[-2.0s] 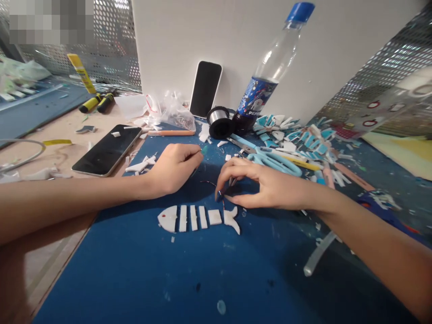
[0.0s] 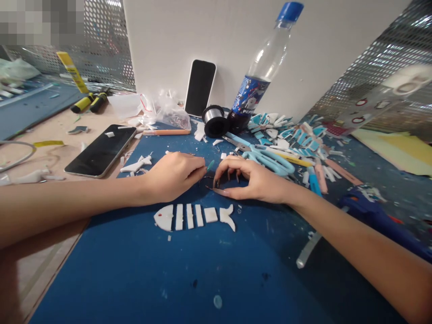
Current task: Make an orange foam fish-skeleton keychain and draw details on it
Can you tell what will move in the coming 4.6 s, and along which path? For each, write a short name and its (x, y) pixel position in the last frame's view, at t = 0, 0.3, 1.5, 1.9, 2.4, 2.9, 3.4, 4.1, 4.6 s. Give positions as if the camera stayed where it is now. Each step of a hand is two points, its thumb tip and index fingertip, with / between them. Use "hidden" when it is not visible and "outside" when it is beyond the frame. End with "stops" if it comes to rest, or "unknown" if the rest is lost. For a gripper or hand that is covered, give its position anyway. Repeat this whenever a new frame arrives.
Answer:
thin beaded string: (217, 188) (216, 189) (218, 186) (214, 186) (221, 184) (224, 185) (223, 185) (229, 191) (215, 195)
left hand: (202, 168)/(191, 179) (206, 170)/(196, 180) (203, 147)/(193, 163) (211, 142)/(191, 160) (179, 149)/(175, 151) (174, 167)/(175, 168) (184, 165)/(175, 166) (198, 148)/(192, 165) (201, 156)/(197, 172)
right hand: (219, 192)/(217, 183) (218, 192)/(217, 183) (223, 169)/(215, 154) (210, 170)/(201, 166) (228, 149)/(229, 169) (235, 151)/(237, 165) (236, 149)/(235, 162) (228, 162)/(224, 182) (215, 173)/(214, 191)

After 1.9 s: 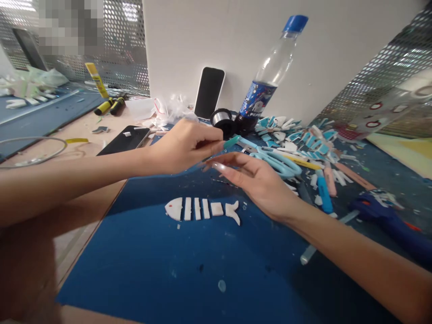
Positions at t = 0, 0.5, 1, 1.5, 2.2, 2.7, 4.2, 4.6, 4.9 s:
thin beaded string: (221, 181) (228, 180) (230, 182) (230, 182) (235, 186) (222, 190) hidden hidden hidden
left hand: (220, 142)/(201, 156) (189, 148)/(185, 150) (184, 165)/(184, 167) (193, 163)/(185, 165) (207, 147)/(201, 163) (210, 155)/(205, 169) (207, 145)/(193, 160) (216, 156)/(200, 170) (215, 164)/(210, 170)
right hand: (218, 166)/(209, 163) (234, 148)/(236, 167) (241, 150)/(243, 164) (242, 149)/(241, 161) (235, 160)/(231, 178) (222, 170)/(221, 186) (211, 179)/(211, 177) (221, 168)/(217, 184) (224, 166)/(216, 178)

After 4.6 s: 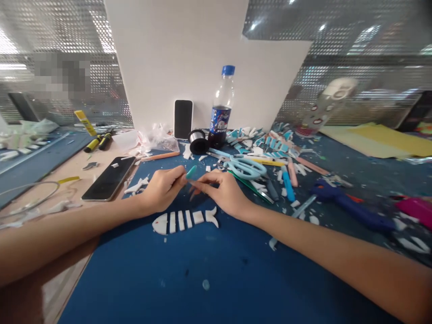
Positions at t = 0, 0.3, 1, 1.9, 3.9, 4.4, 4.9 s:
thin beaded string: hidden hidden hidden (240, 198) hidden hidden (202, 238)
blue hot glue gun: (339, 199) (339, 199) (339, 199) (401, 157) (256, 160) (254, 163) (248, 161)
left hand: (187, 172)/(177, 185) (190, 178)/(187, 184) (229, 170)/(220, 180) (220, 165)/(212, 173) unknown
right hand: (193, 180)/(193, 195) (197, 178)/(194, 190) (257, 193)/(258, 178) (382, 158)/(370, 158) (233, 162)/(235, 171) (233, 163)/(234, 171) (224, 158)/(217, 164)

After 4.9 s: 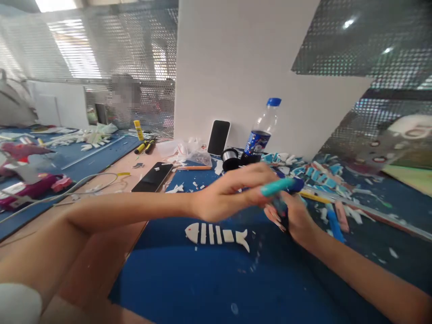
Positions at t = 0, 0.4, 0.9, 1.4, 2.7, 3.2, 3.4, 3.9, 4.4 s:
thin beaded string: (257, 259) (226, 220) stops
blue hot glue gun: (287, 191) (284, 194) (264, 197) (257, 197) (254, 199) stops
left hand: (279, 195)/(267, 212) (224, 180)/(219, 189) (222, 180)/(216, 188) stops
right hand: (262, 184)/(252, 188) (265, 194)/(263, 209) (258, 203)/(263, 224) (254, 208)/(261, 225) (252, 208)/(266, 226) (255, 206)/(264, 223) (255, 205)/(262, 220) stops

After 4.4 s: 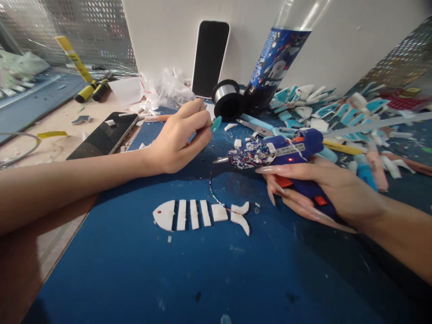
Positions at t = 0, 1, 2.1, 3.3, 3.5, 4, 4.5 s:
thin beaded string: (213, 194) (214, 194) (221, 194) (227, 185) (232, 193) (240, 174) (242, 172)
left hand: (213, 127)/(201, 141) (210, 126)/(194, 142) (210, 125)/(190, 144) (209, 126)/(190, 146) (210, 126)/(189, 147) (210, 125)/(189, 149) (214, 127)/(188, 151)
right hand: (265, 168)/(276, 189) (265, 164)/(273, 184) stops

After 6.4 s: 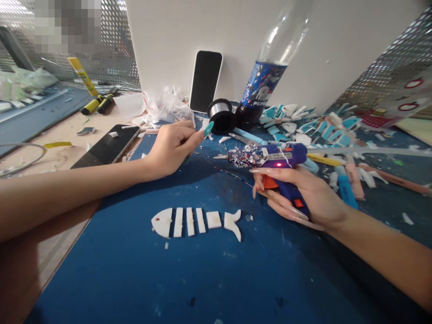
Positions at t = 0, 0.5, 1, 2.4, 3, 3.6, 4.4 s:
thin beaded string: (238, 177) (233, 180) (236, 177) (213, 180) (212, 181) (215, 183) (216, 181)
blue hot glue gun: (273, 161) (267, 169) (275, 162) (285, 157) (284, 156) (294, 155) (291, 156)
left hand: (206, 132)/(187, 155) (207, 131)/(190, 156) (208, 132)/(190, 157) (205, 134)/(200, 152) (206, 134)/(201, 152) (210, 141)/(204, 157) (205, 144)/(202, 161)
right hand: (259, 169)/(262, 189) (252, 181)/(256, 201) (260, 170)/(253, 191) (273, 158)/(265, 177) (274, 161)/(269, 177) (285, 160)/(278, 179) (282, 162)/(277, 180)

